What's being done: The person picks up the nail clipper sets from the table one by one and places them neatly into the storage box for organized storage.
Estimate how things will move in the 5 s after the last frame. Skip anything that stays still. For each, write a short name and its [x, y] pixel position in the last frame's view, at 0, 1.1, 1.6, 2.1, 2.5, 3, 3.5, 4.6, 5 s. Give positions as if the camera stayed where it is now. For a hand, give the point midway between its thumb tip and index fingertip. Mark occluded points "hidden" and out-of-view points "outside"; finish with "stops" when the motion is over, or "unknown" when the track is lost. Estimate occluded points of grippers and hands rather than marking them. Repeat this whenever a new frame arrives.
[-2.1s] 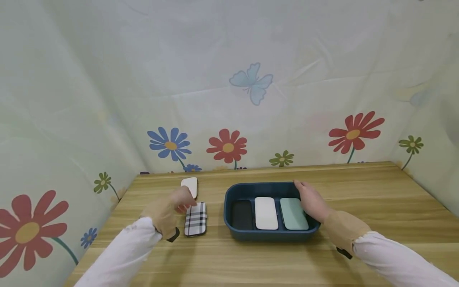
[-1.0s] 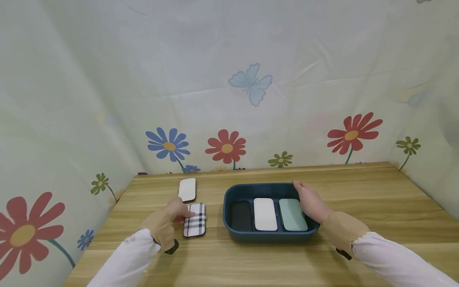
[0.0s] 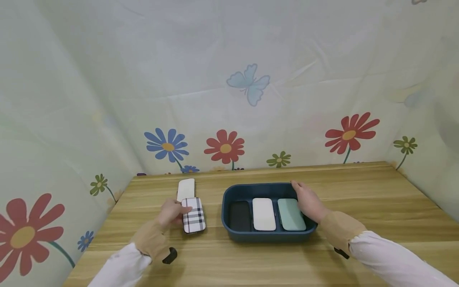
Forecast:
plaid nail clipper case: [193, 215] [201, 196] [212, 193] [224, 194] [229, 195] [232, 198] [236, 198] [241, 206] [241, 207]
left hand: [194, 206] [202, 188] [212, 185] [224, 185] [228, 184] [231, 186] [235, 187] [240, 195] [240, 197]

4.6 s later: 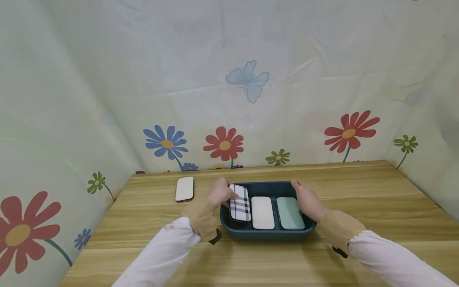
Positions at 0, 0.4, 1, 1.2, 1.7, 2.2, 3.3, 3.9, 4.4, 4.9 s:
left hand: [239, 193] [239, 195] [240, 192] [240, 192] [242, 189] [243, 194] [249, 195] [234, 188] [217, 180] [201, 183]

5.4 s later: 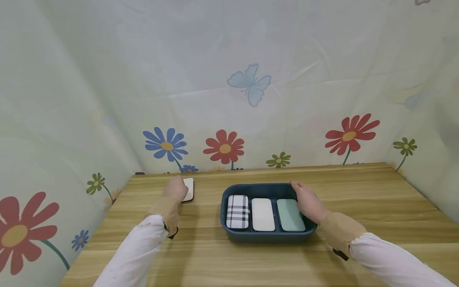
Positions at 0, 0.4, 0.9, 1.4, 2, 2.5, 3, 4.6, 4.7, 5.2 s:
left hand: [188, 187] [183, 188] [183, 191] [188, 192] [188, 194] [187, 191] [191, 193] [193, 195] [194, 194] [198, 191]

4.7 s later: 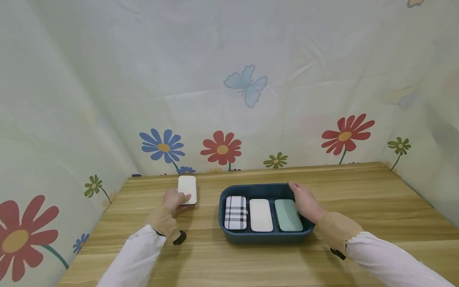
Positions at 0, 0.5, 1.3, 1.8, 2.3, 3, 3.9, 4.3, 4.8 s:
white nail clipper case with dark edge: [187, 190] [192, 186] [208, 182] [221, 183] [226, 184] [237, 190] [247, 198] [252, 202] [257, 205]
left hand: [192, 195] [196, 192] [214, 188] [226, 188] [232, 190] [240, 196] [248, 203] [253, 205] [256, 205]

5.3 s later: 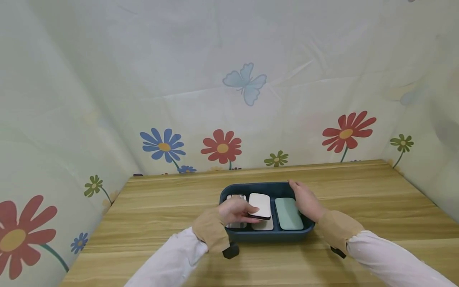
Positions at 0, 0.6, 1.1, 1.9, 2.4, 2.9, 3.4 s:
left hand: [260, 206] [263, 211] [259, 211] [255, 212] [254, 208] [247, 191] [221, 180]

